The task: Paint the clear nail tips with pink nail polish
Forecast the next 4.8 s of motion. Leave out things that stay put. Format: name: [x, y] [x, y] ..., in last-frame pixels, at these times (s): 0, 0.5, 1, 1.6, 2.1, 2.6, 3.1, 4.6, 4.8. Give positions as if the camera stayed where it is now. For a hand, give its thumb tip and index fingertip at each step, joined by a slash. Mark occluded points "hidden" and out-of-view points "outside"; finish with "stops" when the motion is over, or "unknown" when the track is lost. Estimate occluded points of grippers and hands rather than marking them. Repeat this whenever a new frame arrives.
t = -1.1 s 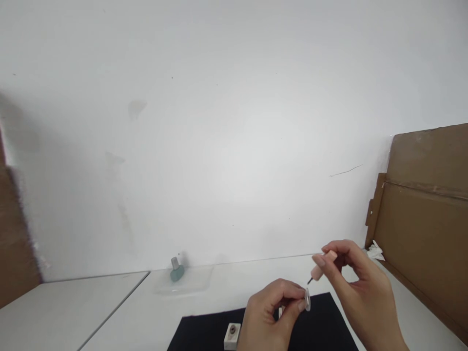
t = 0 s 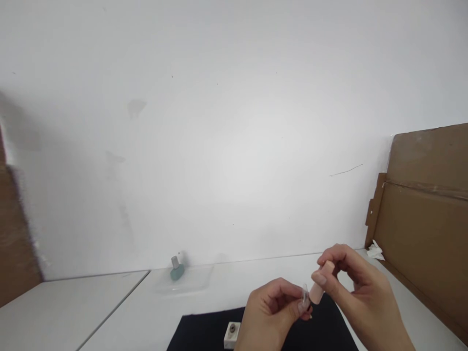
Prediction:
pink nail polish brush cap: [321, 282] [321, 280] [320, 273] [328, 264] [328, 270] [329, 271] [327, 277] [327, 273] [334, 268]
clear nail tip on stand: [305, 296] [306, 297] [309, 302] [311, 305] [311, 303] [307, 301] [303, 291] [311, 302] [307, 297]
left hand: [314, 298]/[306, 301] [315, 298]/[307, 301] [309, 303]/[310, 308] [300, 302]/[315, 312] [299, 301]/[315, 312] [292, 298]/[312, 304] [299, 293]/[301, 298] [296, 297]/[316, 306] [290, 296]/[311, 297]
right hand: [316, 261]/[324, 270] [315, 259]/[322, 268] [315, 256]/[322, 266] [321, 250]/[328, 261] [320, 254]/[327, 263] [322, 252]/[329, 263] [319, 262]/[326, 269] [323, 253]/[330, 264] [323, 256]/[323, 256]

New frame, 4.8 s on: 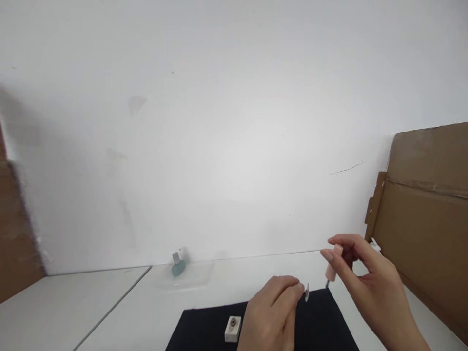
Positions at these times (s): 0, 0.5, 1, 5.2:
pink nail polish brush cap: [333, 264] [326, 311] [323, 312] outside
clear nail tip on stand: [306, 292] [301, 296] [302, 299] outside
left hand: [289, 291]/[310, 292] [297, 296]/[303, 303] [301, 301]/[303, 305] unknown
right hand: [322, 252]/[323, 253] [305, 271]/[300, 299] [300, 277]/[305, 293] outside

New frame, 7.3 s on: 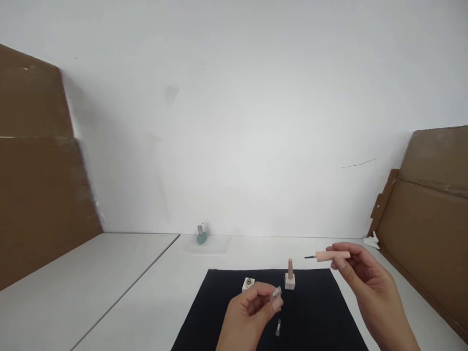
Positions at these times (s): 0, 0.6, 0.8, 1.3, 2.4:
pink nail polish brush cap: [331, 255] [256, 272] stops
clear nail tip on stand: [276, 293] [232, 280] [236, 283] [237, 284] [244, 284]
left hand: [279, 294]/[275, 295] [238, 279]/[234, 285] [241, 284]/[236, 289] [241, 284]/[238, 290] [247, 285]/[244, 293]
right hand: [334, 253]/[329, 250] [254, 268]/[254, 270] [252, 269]/[251, 270] [253, 268]/[251, 269] [258, 272]/[251, 271]

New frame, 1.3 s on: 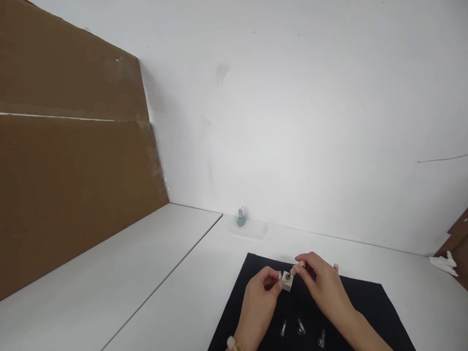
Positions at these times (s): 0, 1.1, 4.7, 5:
pink nail polish brush cap: [297, 268] [295, 271] [444, 268] [440, 250]
clear nail tip on stand: [280, 278] [287, 280] [384, 266] [374, 259]
left hand: [285, 280]/[281, 285] [290, 282]/[287, 290] [386, 268]/[381, 275] [379, 263]/[372, 264]
right hand: [296, 265]/[292, 265] [300, 270]/[292, 267] [446, 253]/[442, 268] [456, 244]/[433, 240]

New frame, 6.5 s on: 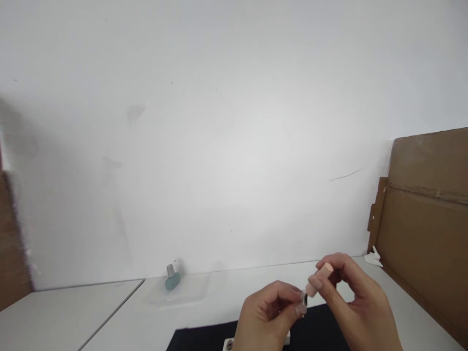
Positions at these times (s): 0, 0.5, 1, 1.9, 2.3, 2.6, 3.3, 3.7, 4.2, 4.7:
pink nail polish brush cap: [319, 280] [325, 271] [327, 278] [320, 284] [321, 278] [320, 289] [322, 287] [317, 291] [325, 267] [323, 271]
right hand: [313, 270]/[322, 284] [320, 265]/[325, 278] [320, 269]/[325, 281] [319, 270]/[322, 281] [319, 268]/[322, 279] [314, 276]/[318, 285] [315, 273]/[321, 287] [311, 279]/[319, 292] [326, 262]/[321, 263] [329, 266]/[316, 257]

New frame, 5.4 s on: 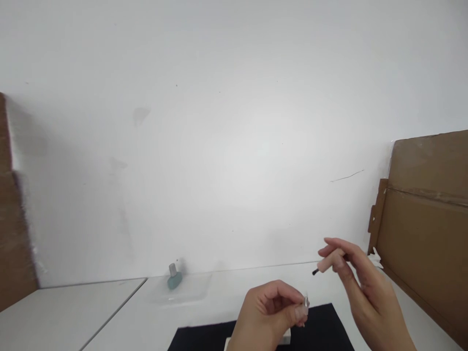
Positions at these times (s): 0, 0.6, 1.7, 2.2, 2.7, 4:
pink nail polish brush cap: [330, 260] [324, 312] [327, 323] [324, 274] [331, 272] [332, 264]
left hand: [315, 307]/[305, 306] [310, 301]/[300, 304] [310, 307]/[300, 307] [302, 305]/[303, 309] [304, 303]/[304, 310] [315, 310]/[306, 307]
right hand: [336, 257]/[325, 249] [306, 284]/[305, 303] [303, 290]/[308, 308] [324, 257]/[314, 258] [327, 259]/[322, 259] [330, 257]/[329, 260]

